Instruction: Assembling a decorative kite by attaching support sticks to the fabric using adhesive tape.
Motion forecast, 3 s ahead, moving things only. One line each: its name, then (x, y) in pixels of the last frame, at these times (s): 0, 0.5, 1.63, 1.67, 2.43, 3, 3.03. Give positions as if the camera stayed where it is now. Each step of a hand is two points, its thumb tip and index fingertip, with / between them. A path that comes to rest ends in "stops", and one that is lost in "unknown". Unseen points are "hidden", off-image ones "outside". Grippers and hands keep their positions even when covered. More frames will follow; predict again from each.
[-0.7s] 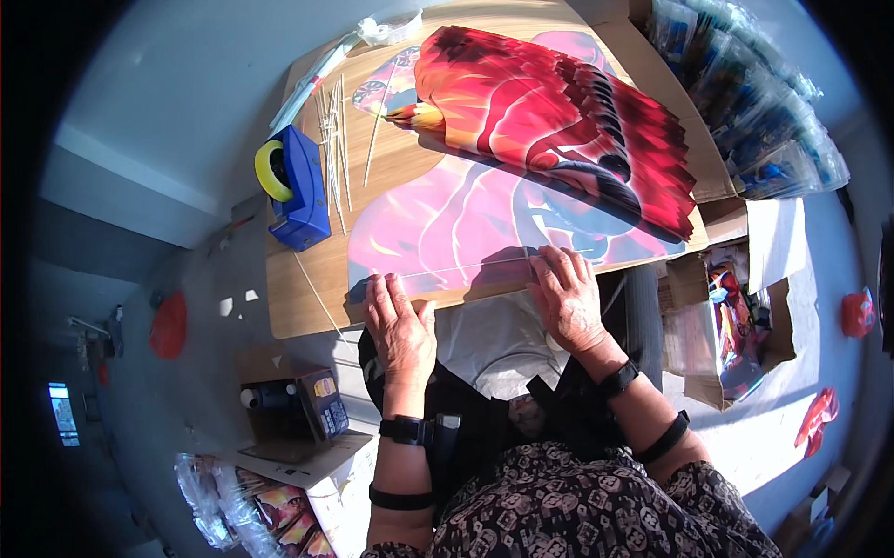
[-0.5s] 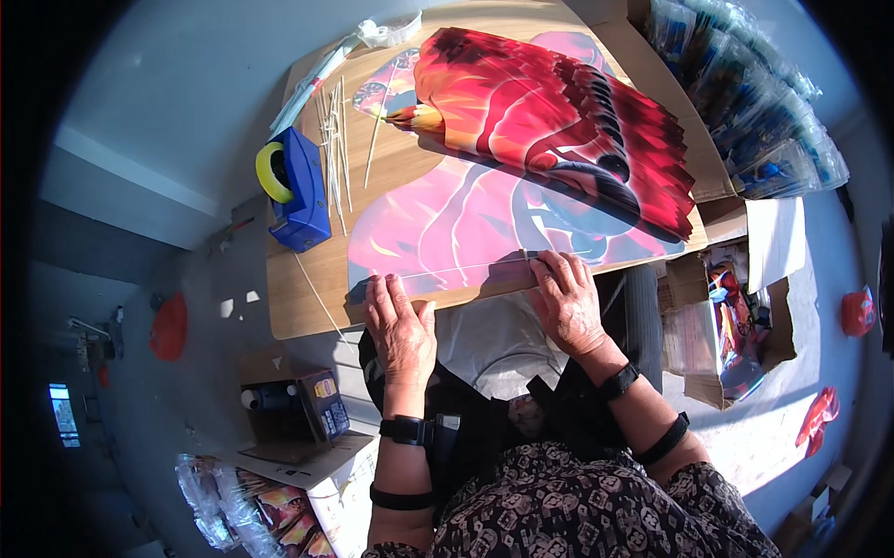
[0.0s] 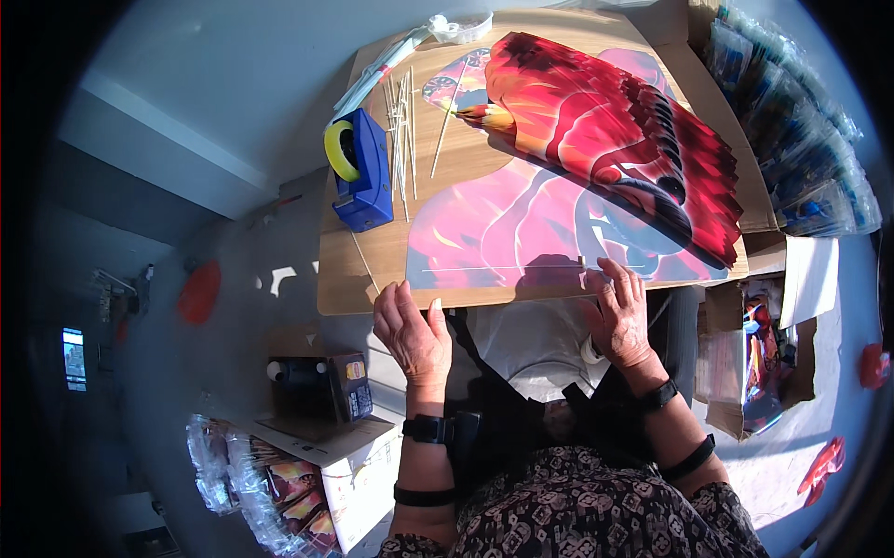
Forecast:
thin bamboo support stick: (369, 271) (386, 293) (388, 326) (387, 329) (382, 336) (376, 308) (375, 307)
strip of clear adhesive tape: hidden hidden (356, 193) (354, 195) (394, 360) (418, 359) (417, 358)
left hand: (435, 305)/(403, 288) (427, 340)/(428, 352) (348, 186)/(351, 193) (348, 183)/(351, 191) (415, 422)/(413, 428) (415, 435)/(414, 436) (416, 434)/(414, 436)
right hand: (587, 308)/(590, 272) (447, 329)/(453, 325) (409, 348)/(411, 356) (407, 349)/(410, 357) (405, 350)/(411, 357) (391, 260)/(395, 259) (391, 255)/(394, 255)

